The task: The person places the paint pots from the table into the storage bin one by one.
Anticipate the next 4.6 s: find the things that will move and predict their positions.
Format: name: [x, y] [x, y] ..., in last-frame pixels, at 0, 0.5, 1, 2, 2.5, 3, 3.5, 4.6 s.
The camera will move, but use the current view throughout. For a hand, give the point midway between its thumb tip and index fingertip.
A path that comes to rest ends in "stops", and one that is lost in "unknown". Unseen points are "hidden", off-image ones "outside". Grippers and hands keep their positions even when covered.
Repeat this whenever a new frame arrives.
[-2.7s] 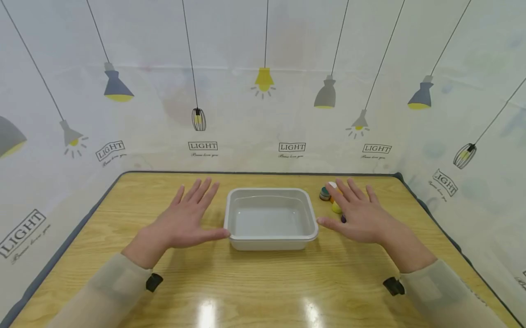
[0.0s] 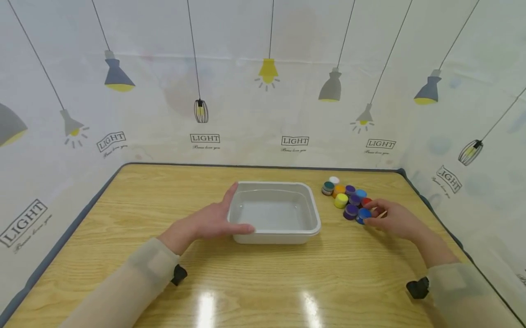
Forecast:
blue paint pot: [363, 216] [363, 217] [366, 207] [333, 194] [314, 192] [290, 191] [266, 195] [245, 205]
right hand: [358, 213] [359, 214] [359, 205] [330, 193] [310, 191] [287, 191] [265, 193] [247, 202]

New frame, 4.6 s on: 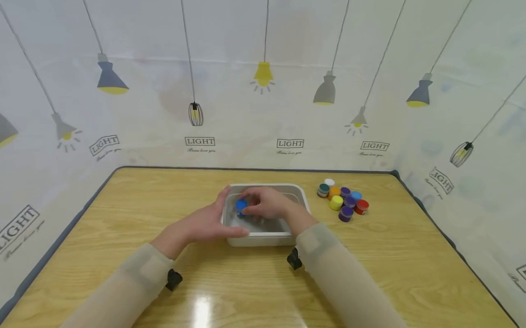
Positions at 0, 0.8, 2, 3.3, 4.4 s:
right hand: [242, 205] [243, 206] [241, 206] [272, 186] [351, 199]

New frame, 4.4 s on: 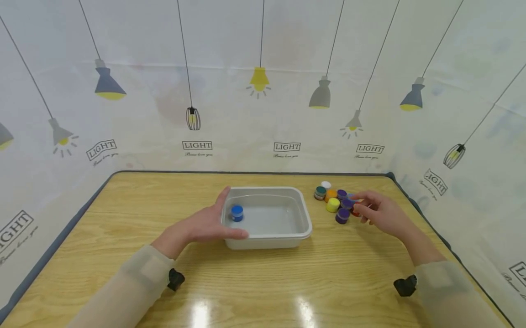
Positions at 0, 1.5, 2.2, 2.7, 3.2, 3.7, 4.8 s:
purple paint pot: [343, 216] [342, 217] [340, 220] [335, 210] [325, 198] [314, 194] [272, 202]
right hand: [348, 201] [337, 213] [336, 216] [331, 207] [324, 198] [312, 194] [272, 201]

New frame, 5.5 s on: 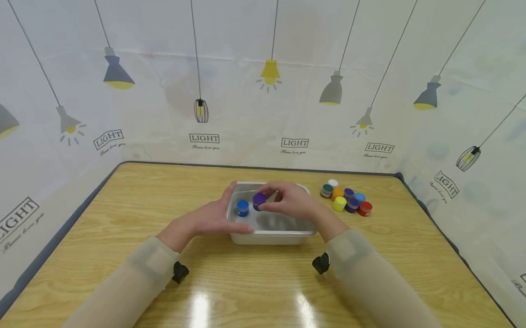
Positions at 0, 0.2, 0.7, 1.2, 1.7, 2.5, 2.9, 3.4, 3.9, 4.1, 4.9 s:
purple paint pot: [259, 201] [254, 202] [244, 212] [242, 217] stops
right hand: [259, 200] [254, 202] [246, 209] [245, 215] [244, 213] [245, 211] [251, 203] [293, 183] [339, 191] [350, 195] [362, 201]

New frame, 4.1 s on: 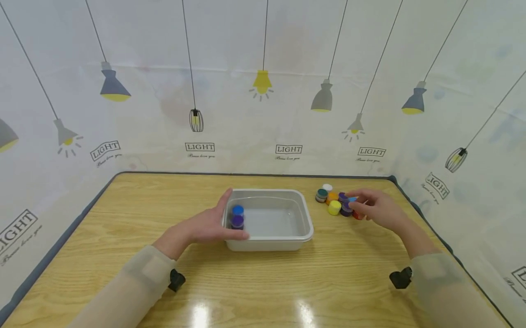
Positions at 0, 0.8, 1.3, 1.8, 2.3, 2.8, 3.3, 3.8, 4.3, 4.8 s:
red paint pot: [359, 214] [359, 214] [358, 211] [360, 216] [357, 218] [338, 212] [311, 205] [283, 208] [258, 214] [242, 223]
right hand: [343, 198] [356, 204] [355, 206] [355, 211] [351, 215] [335, 210] [309, 206] [283, 207] [258, 212] [244, 220]

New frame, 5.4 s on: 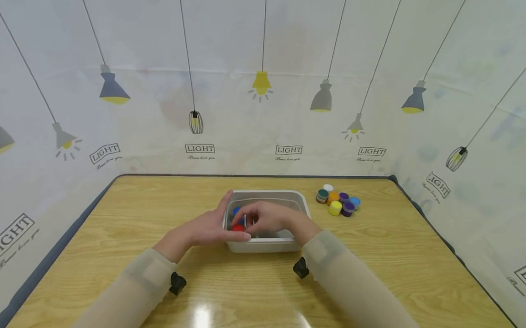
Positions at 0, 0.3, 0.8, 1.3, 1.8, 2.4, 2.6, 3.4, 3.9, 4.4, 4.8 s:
right hand: [240, 227] [240, 229] [240, 230] [240, 229] [247, 220] [283, 201] [296, 199] [345, 206] [348, 205] [343, 206] [342, 208]

